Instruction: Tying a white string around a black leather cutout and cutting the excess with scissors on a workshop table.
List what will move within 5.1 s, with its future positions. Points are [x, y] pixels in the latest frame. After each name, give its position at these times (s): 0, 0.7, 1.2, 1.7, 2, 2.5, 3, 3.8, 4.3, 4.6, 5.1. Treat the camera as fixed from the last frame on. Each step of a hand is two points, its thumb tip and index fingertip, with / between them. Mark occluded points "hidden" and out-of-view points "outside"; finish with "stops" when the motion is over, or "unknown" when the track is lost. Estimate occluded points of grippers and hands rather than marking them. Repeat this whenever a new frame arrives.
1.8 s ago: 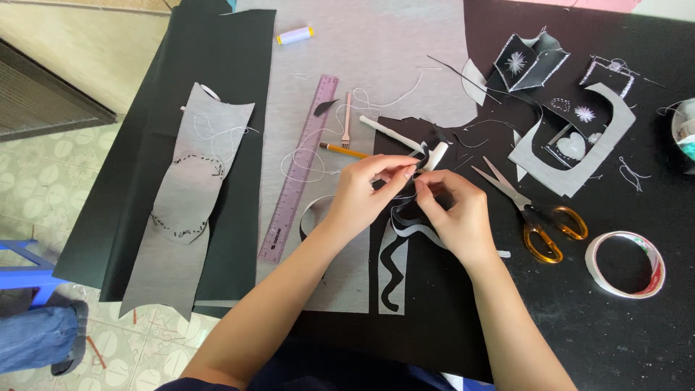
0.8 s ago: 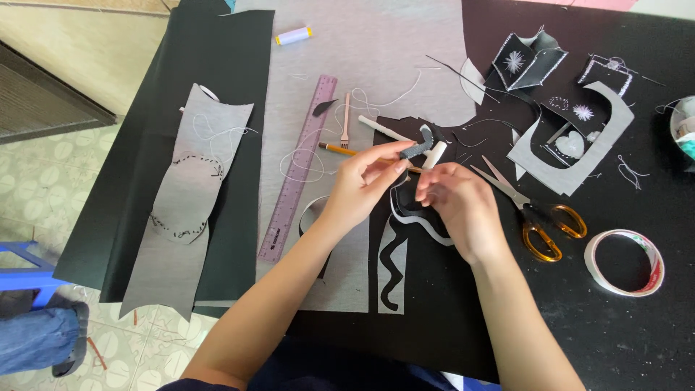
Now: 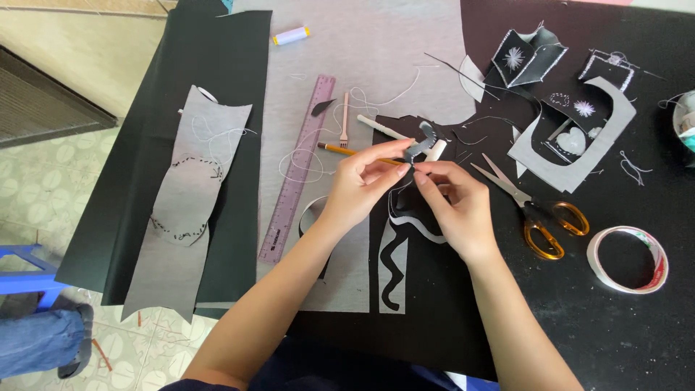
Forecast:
wavy black leather strip with white string: [412, 163] [417, 168] [422, 162] [418, 160] [422, 161] [423, 161] [423, 162] [416, 154] [416, 156] [413, 175] [423, 177]
left hand: [409, 167]/[406, 137] [410, 165]/[415, 157] [412, 168]/[420, 156] [412, 164]/[413, 136] [416, 168]/[421, 151] [414, 168]/[423, 158] [406, 171]/[416, 165] [412, 169]/[408, 157] [410, 170]/[409, 156] [399, 161]/[413, 162] [419, 179]/[418, 144]
right hand: [414, 177]/[414, 169] [421, 174]/[418, 168] [422, 172]/[419, 161] [421, 174]/[420, 162] [428, 168]/[425, 160] [429, 167]/[425, 161] [432, 171]/[425, 166] [432, 170]/[427, 162] [440, 167]/[435, 163] [438, 170]/[426, 165] [462, 163]/[446, 151]

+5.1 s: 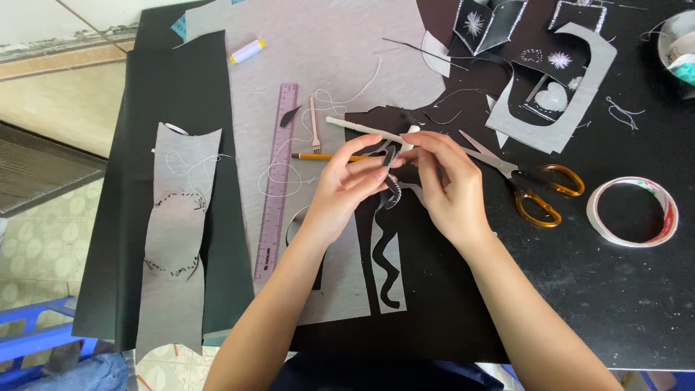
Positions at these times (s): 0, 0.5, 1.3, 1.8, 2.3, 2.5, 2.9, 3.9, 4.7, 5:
left hand: [386, 174]/[381, 138] [379, 163]/[372, 138] [383, 169]/[376, 155] [382, 168]/[368, 163] [377, 162]/[359, 165] [379, 162]/[362, 167] [382, 166]/[365, 173] [379, 165]/[359, 176] stops
right hand: [424, 151]/[404, 142] [393, 165]/[393, 162] stops

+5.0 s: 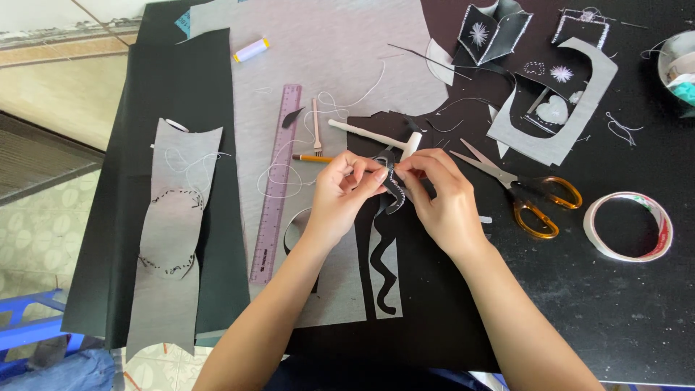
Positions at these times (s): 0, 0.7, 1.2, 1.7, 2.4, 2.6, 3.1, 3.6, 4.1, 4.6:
wavy black leather strip with white string: [391, 181] [389, 180] [392, 183] [393, 183] [395, 180] [391, 177] [389, 172] [388, 172] [389, 174] [391, 158]
left hand: [384, 171]/[361, 183] [382, 168]/[362, 176] [387, 172]/[371, 184] [385, 175]/[377, 189] [390, 175]/[380, 174] [384, 168]/[375, 167] [385, 167]/[375, 158] [386, 170]/[377, 161] [381, 166]/[375, 158] [371, 161]/[375, 151]
right hand: [399, 170]/[401, 169] [398, 167]/[396, 171] [399, 169]/[396, 169] [400, 171]/[397, 171] [403, 169]/[401, 170] [400, 168]/[396, 166] [395, 172]/[393, 170] [392, 175]/[389, 169] [407, 161]/[399, 151] [393, 171]/[391, 170]

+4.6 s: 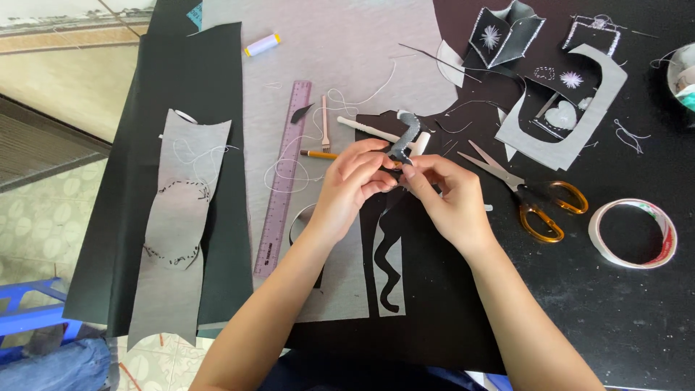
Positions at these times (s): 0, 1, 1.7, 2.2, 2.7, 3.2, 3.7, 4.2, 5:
left hand: [380, 158]/[384, 148] [392, 165]/[391, 155] [394, 173]/[402, 161] [391, 173]/[403, 165] [389, 173]/[401, 167] [392, 174]/[402, 168] [391, 173]/[399, 166] [399, 169]/[396, 157] [392, 167]/[395, 158]

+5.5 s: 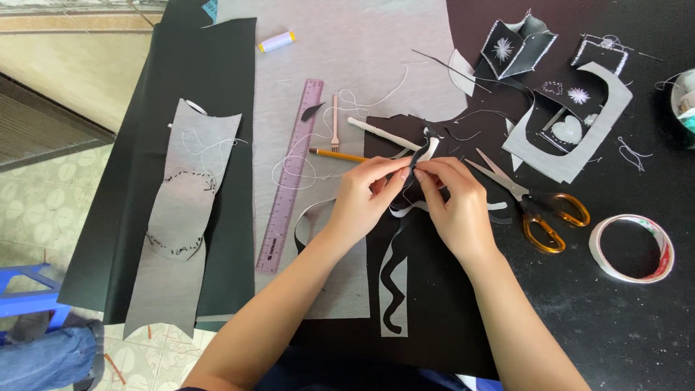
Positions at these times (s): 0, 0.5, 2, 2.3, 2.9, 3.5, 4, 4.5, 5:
left hand: [405, 172]/[413, 158] [404, 174]/[412, 163] [399, 170]/[404, 176] [399, 175]/[405, 177] [402, 177]/[407, 180] [404, 172]/[410, 177] [398, 167]/[406, 166] [407, 175]/[410, 170] [404, 168]/[403, 158]

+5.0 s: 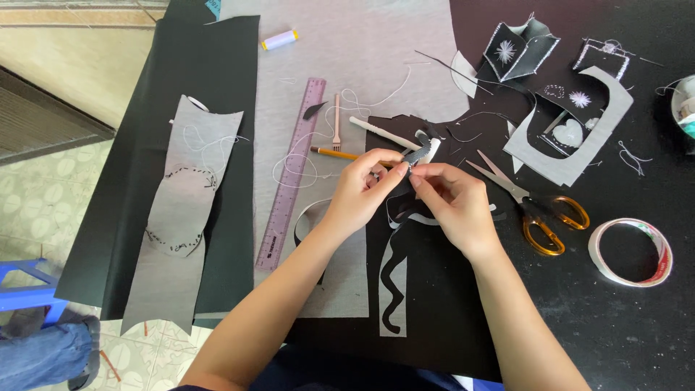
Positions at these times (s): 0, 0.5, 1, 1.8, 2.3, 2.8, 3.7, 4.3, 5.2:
wavy black leather strip with white string: [412, 161] [394, 154] [388, 152] [386, 157] [382, 173] [386, 172] [403, 170] stops
left hand: [406, 168]/[405, 158] [389, 152]/[389, 144] [377, 148]/[380, 142] [375, 150]/[383, 147] [357, 139]/[390, 142] [356, 136]/[396, 130] [395, 161]/[398, 150] [387, 156]/[384, 141] [376, 150]/[377, 144]
right hand: [411, 179]/[407, 171] [430, 167]/[424, 166] [467, 149]/[452, 157] [414, 179]/[418, 151] [400, 188]/[398, 180] [403, 188]/[405, 168] [403, 185]/[403, 182] [409, 177]/[408, 175] [406, 181]/[405, 179]

